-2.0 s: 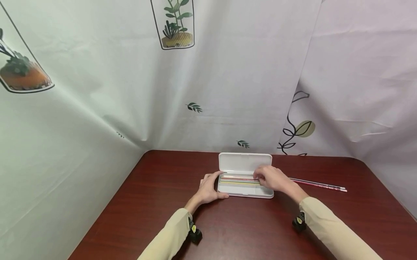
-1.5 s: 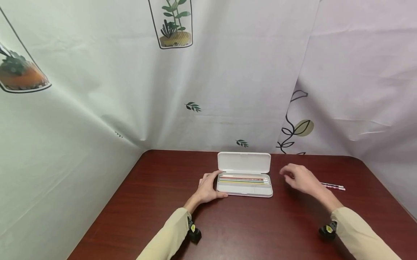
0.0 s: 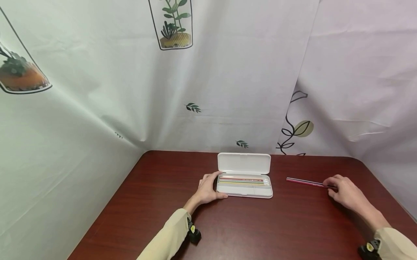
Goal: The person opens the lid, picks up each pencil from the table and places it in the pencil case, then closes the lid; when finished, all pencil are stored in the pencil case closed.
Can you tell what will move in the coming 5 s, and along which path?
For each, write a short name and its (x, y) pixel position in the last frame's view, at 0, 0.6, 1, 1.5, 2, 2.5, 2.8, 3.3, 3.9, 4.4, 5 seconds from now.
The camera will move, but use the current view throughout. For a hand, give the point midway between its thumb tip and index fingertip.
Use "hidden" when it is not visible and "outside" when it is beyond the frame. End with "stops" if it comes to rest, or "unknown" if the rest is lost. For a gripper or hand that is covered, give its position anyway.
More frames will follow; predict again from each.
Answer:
pink-red pencil: (315, 184) (315, 185) (315, 185) (314, 187) (310, 185) (299, 182) (290, 180) (277, 179) (261, 178) (248, 177) (243, 175)
right hand: (328, 191) (328, 192) (328, 192) (328, 193) (324, 192) (313, 189) (304, 186) (290, 184) (274, 182) (262, 182) (255, 179)

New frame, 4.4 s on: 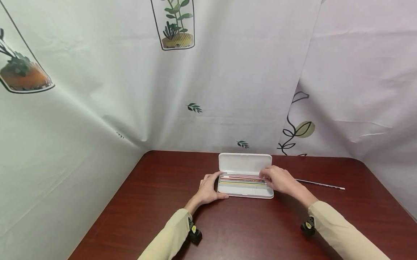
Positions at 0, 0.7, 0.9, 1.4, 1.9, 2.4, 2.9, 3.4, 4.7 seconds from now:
right hand: (263, 182) (256, 180) (256, 180) (256, 180) (291, 179) (332, 188) (333, 189) (330, 190) (329, 190)

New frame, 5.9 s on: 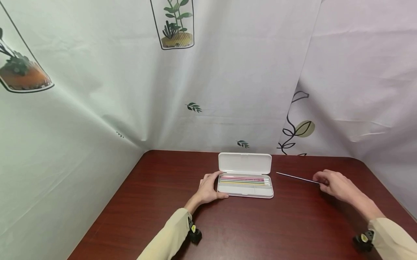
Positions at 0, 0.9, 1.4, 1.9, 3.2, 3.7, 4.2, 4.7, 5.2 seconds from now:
dark blue pencil: (304, 179) (283, 177) (268, 175) (253, 174) (243, 175) stops
right hand: (318, 186) (297, 182) (283, 180) (270, 179) (255, 179) (255, 177) (270, 157) (267, 152) (266, 155)

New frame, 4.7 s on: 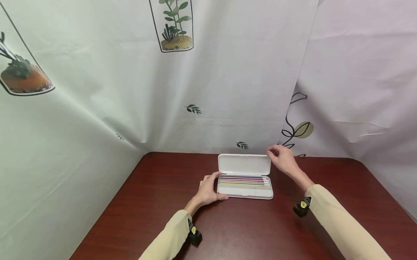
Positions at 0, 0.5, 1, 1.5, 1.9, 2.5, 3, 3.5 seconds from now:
white pencil case lid: (244, 164) (244, 165) (244, 168) (244, 170) (244, 172) (244, 173) (245, 175) (245, 179)
left hand: (223, 187) (223, 187) (221, 186) (221, 185) (221, 185) (216, 170) (222, 176) (222, 185)
right hand: (267, 153) (265, 156) (266, 162) (267, 168) (267, 172) (268, 176) (268, 179) (267, 187)

